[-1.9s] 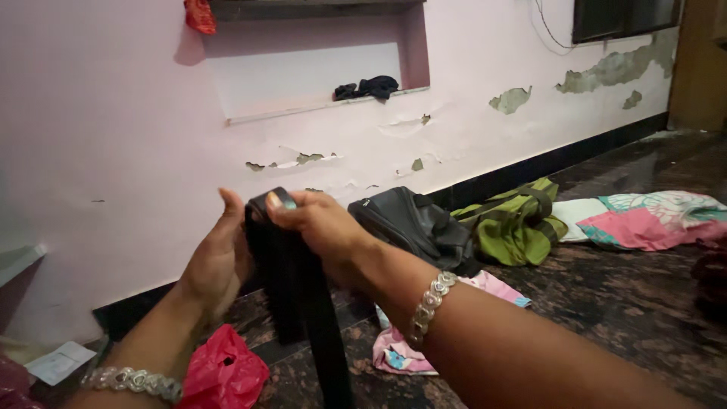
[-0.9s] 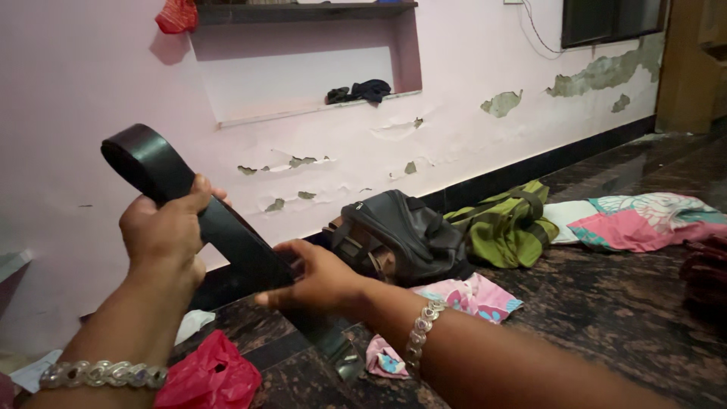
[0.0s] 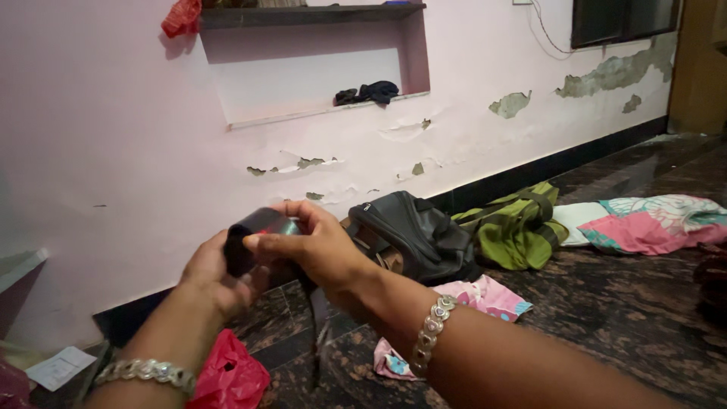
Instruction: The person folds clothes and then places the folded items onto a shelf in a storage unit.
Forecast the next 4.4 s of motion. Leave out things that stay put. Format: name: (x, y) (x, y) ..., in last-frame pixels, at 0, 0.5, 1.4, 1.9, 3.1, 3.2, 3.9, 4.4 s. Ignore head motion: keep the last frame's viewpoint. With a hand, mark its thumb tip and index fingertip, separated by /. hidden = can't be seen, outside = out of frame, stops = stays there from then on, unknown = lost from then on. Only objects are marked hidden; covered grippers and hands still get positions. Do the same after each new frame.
black leather belt: (267, 236) (270, 245) (306, 216) (181, 256) outside outside outside outside
left hand: (237, 227)/(248, 233) (248, 239)/(262, 242) (307, 249)/(343, 258) (212, 252)/(210, 253) outside outside outside outside
right hand: (256, 243)/(261, 219) (269, 275)/(272, 215) (266, 219)/(302, 222) (257, 255)/(268, 230) outside outside outside outside

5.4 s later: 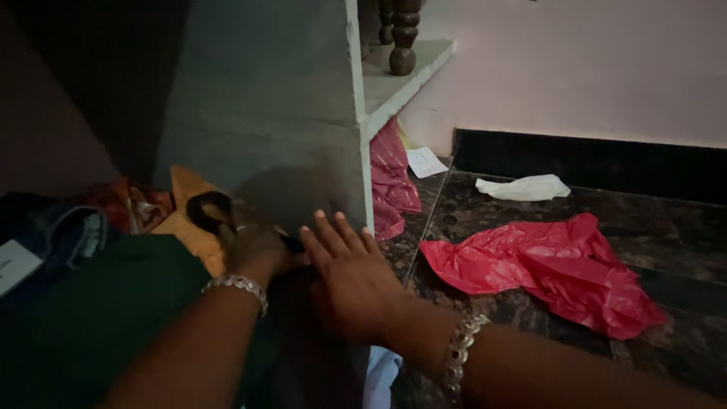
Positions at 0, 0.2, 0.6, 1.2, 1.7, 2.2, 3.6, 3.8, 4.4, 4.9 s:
black leather belt: (227, 218) (242, 212) (260, 213) (294, 275) hidden hidden hidden hidden hidden hidden
left hand: (309, 262)/(261, 209) (319, 241)/(275, 196) (333, 217)/(292, 181) (719, 213)/(695, 131) unknown
right hand: (317, 291)/(308, 228) (325, 278)/(316, 213) (369, 255)/(368, 178) outside unknown

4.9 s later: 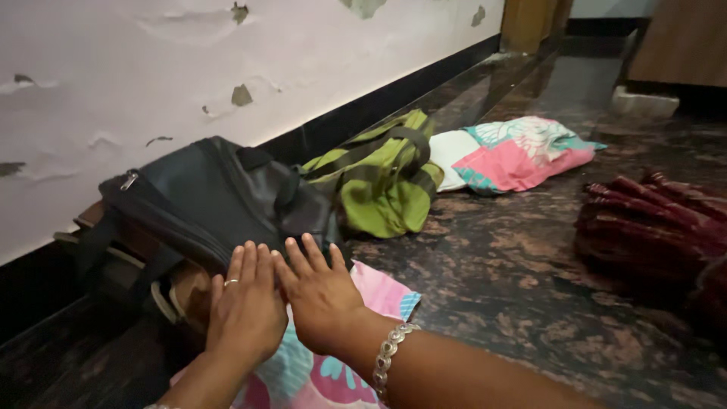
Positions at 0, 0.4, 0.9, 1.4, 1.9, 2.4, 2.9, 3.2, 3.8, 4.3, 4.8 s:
pink floral cloth: (324, 358) (324, 358) (315, 356) (325, 356) (353, 359) (361, 363) (388, 403) outside hidden hidden hidden
left hand: (278, 286)/(262, 244) (275, 321)/(265, 275) (298, 363)/(280, 324) (283, 365)/(238, 322) (317, 383)/(280, 392) (305, 387)/(293, 371) (315, 381)/(291, 338) (325, 366)/(307, 309) (366, 310)/(367, 225) outside/(435, 265) unknown
right hand: (298, 302)/(278, 252) (293, 330)/(272, 288) (298, 376)/(287, 334) (301, 391)/(302, 327) (353, 363)/(413, 322) (394, 378)/(474, 347) (404, 365)/(404, 354) (416, 355)/(392, 359) (529, 319)/(480, 303) (480, 226)/(448, 245) unknown

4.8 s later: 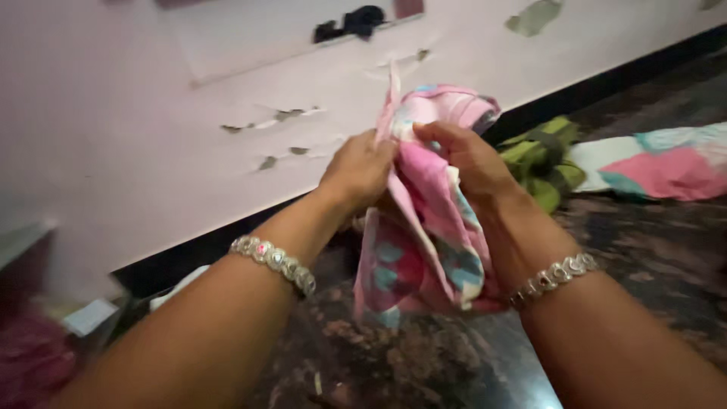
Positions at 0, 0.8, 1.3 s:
pink floral cloth: (426, 204) (343, 242) (238, 259)
left hand: (392, 140)/(393, 149) (288, 120)/(311, 144) (147, 144)/(185, 160)
right hand: (429, 114)/(409, 118) (332, 57)/(270, 128) (266, 158)/(251, 132)

